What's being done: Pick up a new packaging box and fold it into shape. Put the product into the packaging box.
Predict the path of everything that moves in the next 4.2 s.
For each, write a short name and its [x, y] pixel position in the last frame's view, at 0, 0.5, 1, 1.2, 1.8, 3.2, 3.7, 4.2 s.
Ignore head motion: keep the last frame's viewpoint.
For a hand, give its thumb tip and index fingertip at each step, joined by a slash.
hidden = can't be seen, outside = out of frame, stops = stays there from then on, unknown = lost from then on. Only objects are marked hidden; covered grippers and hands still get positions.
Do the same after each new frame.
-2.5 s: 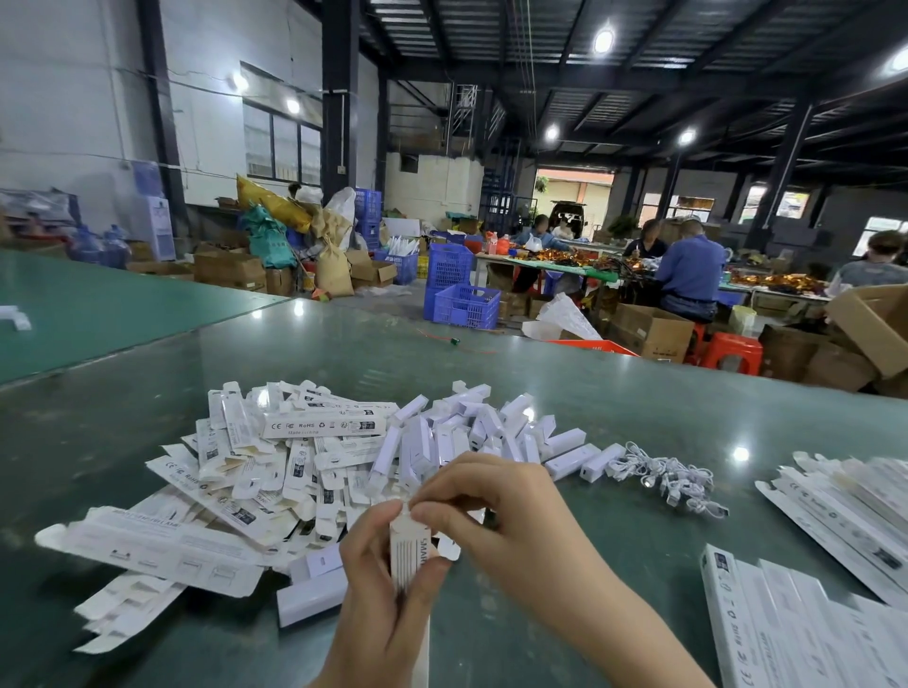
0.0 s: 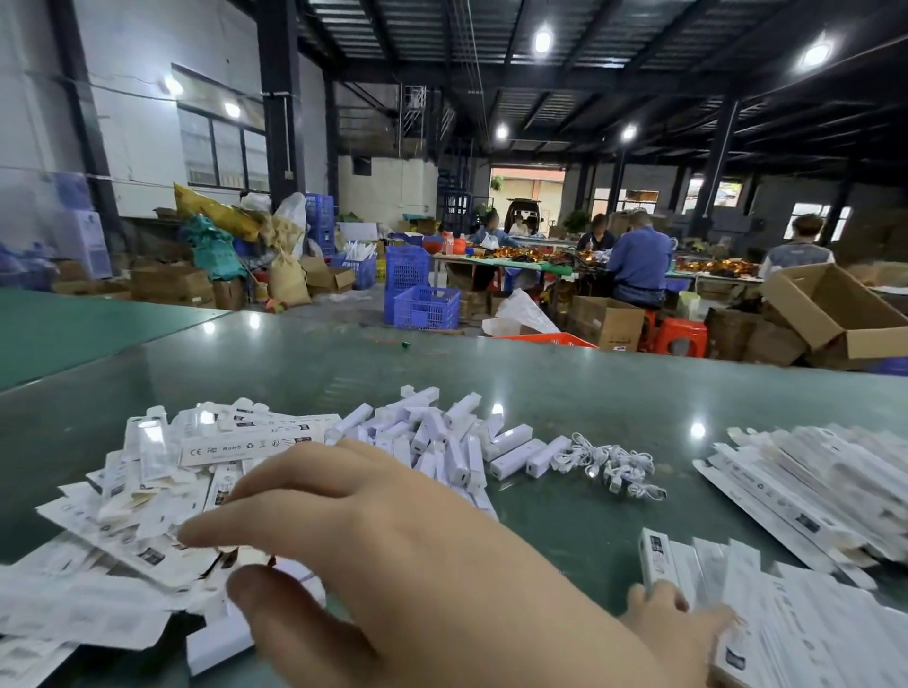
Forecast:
white printed packaging box: [255, 443] [255, 443] [255, 443] [255, 443] [255, 443] [260, 436] [284, 467] [391, 490]

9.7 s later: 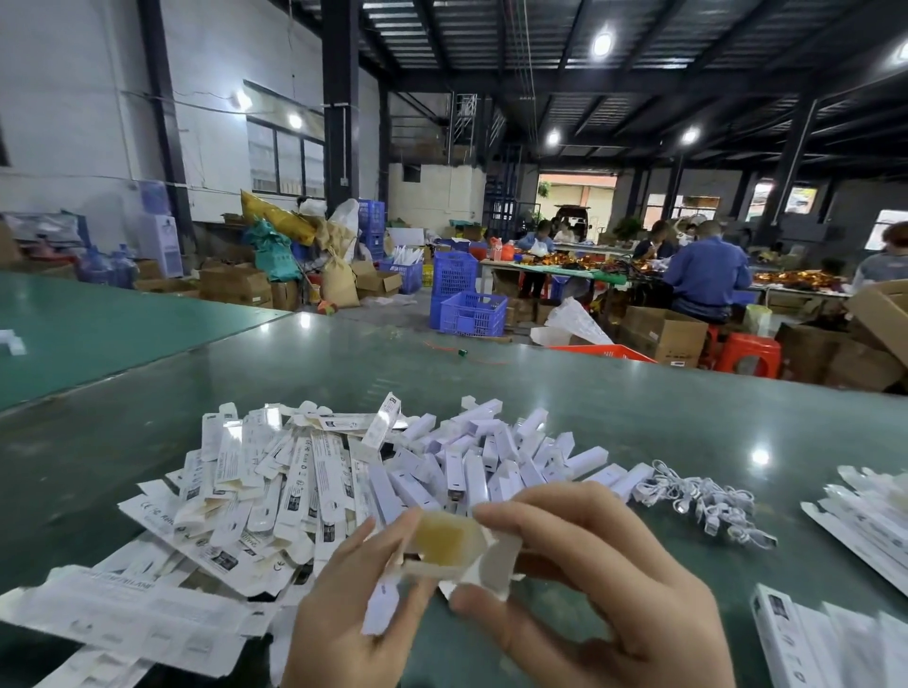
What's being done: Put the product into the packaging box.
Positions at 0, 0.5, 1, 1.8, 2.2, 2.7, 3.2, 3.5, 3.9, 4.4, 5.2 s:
white printed packaging box: hidden [440, 575] [435, 578] [425, 610] [427, 625] [441, 634] [464, 654] [481, 551] [415, 595] [521, 655] [477, 643]
white bar-shaped sensor lamp: hidden hidden [584, 514] [584, 514] [584, 514] [584, 514] [584, 514] [584, 514] [584, 514] [584, 514] [541, 518]

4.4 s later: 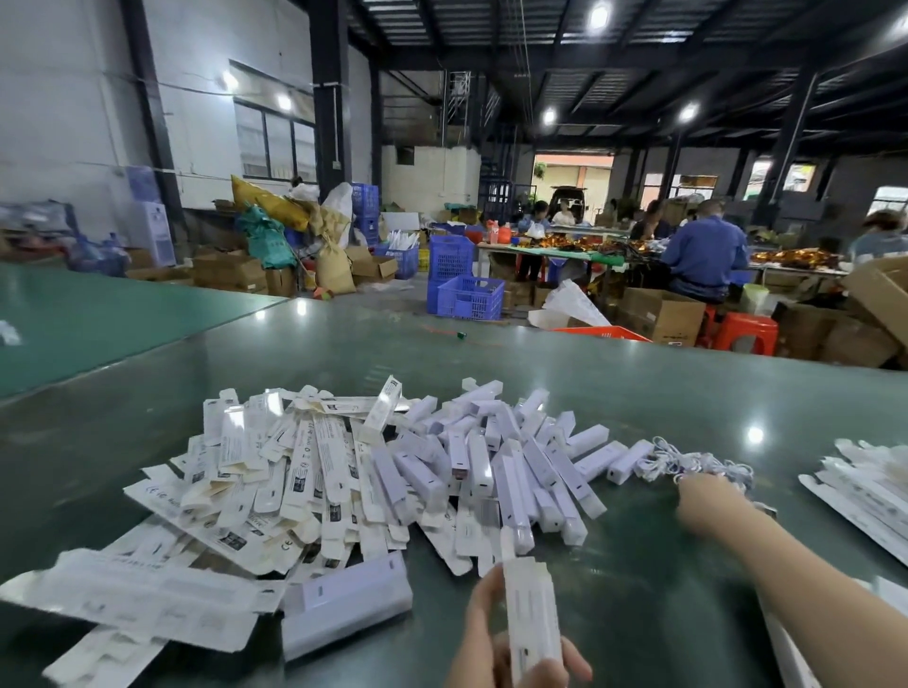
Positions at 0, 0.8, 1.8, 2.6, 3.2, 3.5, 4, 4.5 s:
white printed packaging box: [531, 624] [486, 614] [469, 611] [484, 617] [461, 590] [427, 615] [446, 607] [455, 609]
white bar-shaped sensor lamp: [576, 484] [564, 483] [488, 489] [580, 502] hidden hidden hidden hidden
coiled white data cable: hidden hidden hidden hidden hidden [691, 522] [670, 510] [595, 473]
left hand: outside/[568, 583] [527, 622]/[468, 530] [504, 629]/[463, 528] [507, 637]/[484, 537] [491, 606]/[458, 526] [477, 594]/[434, 574] [513, 607]/[442, 563] [497, 597]/[451, 536]
right hand: [688, 504]/[685, 497] [589, 506]/[592, 499] [558, 408]/[532, 390] [568, 419]/[531, 381] [560, 450]/[501, 449] [702, 420]/[624, 395] [651, 520]/[669, 518] [592, 489]/[578, 472]

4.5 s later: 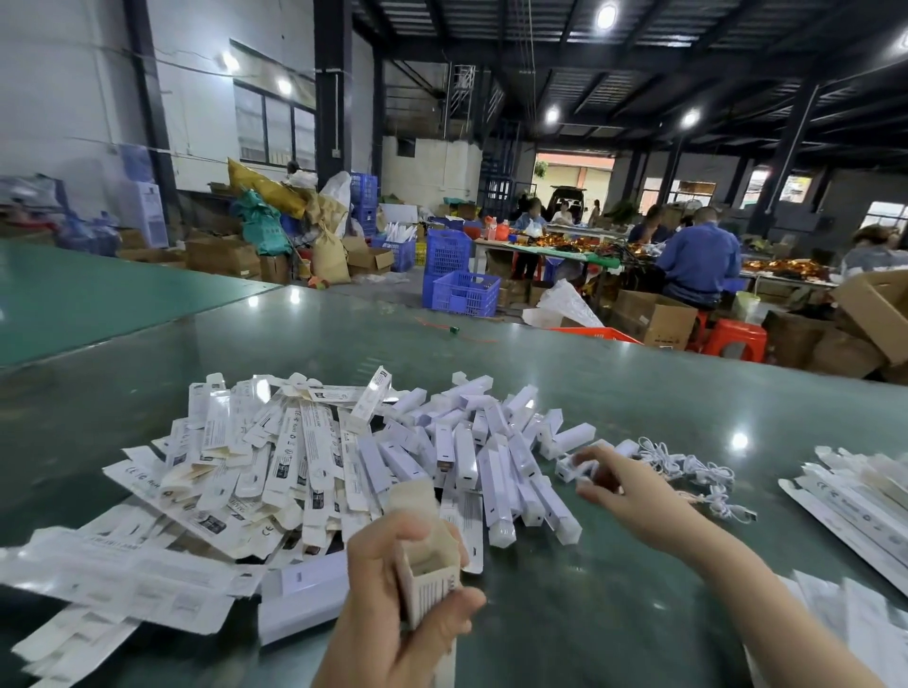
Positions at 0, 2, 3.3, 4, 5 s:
white printed packaging box: [431, 596] [446, 617] stops
left hand: [474, 585]/[430, 524] [472, 603]/[408, 510] [436, 591]/[438, 547] [448, 587]/[421, 539] [439, 593]/[429, 541]
right hand: [576, 485]/[562, 468] [417, 527]/[394, 545] [441, 529]/[424, 525] [435, 538]/[408, 525] [444, 548]/[444, 558]

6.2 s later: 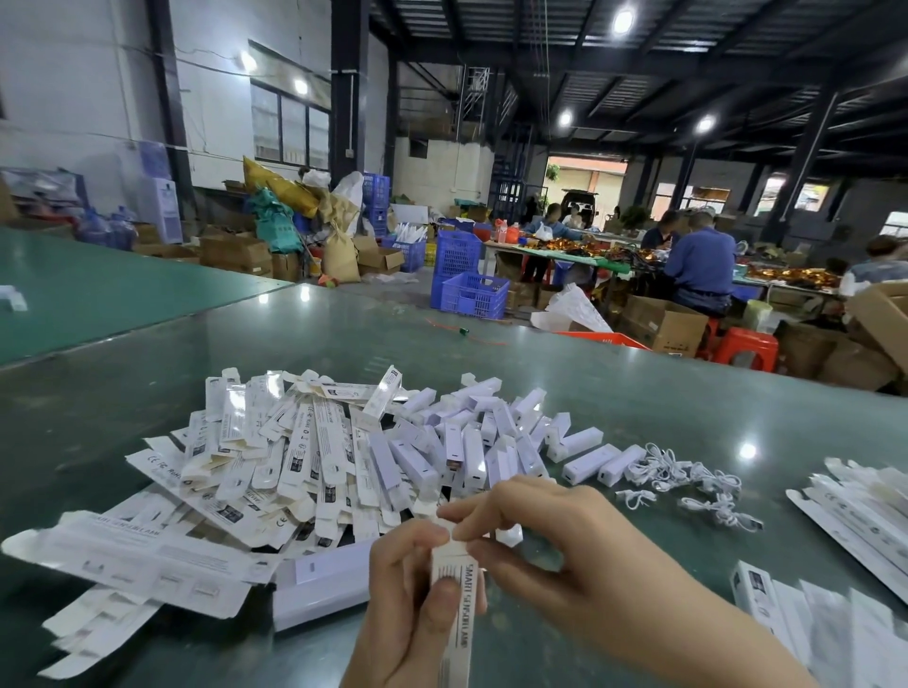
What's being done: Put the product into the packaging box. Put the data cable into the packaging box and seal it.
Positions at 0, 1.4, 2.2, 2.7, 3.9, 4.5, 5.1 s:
white printed packaging box: [455, 607] [453, 606] [741, 633] stops
white printed packaging box: hidden hidden [477, 530] [477, 530] [459, 434] [430, 508] [427, 503]
left hand: [445, 589]/[440, 540] [449, 562]/[445, 528] [424, 563]/[432, 514] [395, 580]/[419, 501] [424, 564]/[392, 479] [459, 557]/[457, 535] [440, 536]/[422, 476]
right hand: [468, 542]/[464, 548] [492, 554]/[427, 531] [672, 544]/[685, 540] [620, 533]/[616, 532] [500, 376]/[495, 376] [415, 529]/[408, 479] [438, 482]/[438, 460]

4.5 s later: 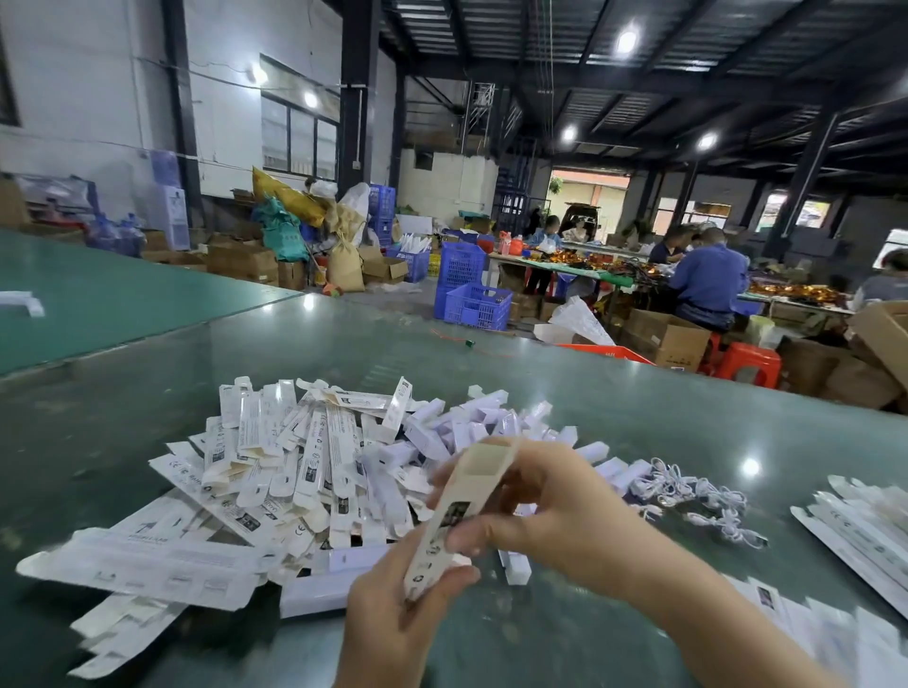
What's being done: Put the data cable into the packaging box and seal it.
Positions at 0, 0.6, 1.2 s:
white printed packaging box: [457, 518] [459, 513] [431, 538]
left hand: [476, 567]/[475, 545] [461, 546]/[444, 487] [419, 538]/[442, 511]
right hand: [440, 537]/[433, 490] [467, 493]/[464, 472] [439, 535]/[422, 492]

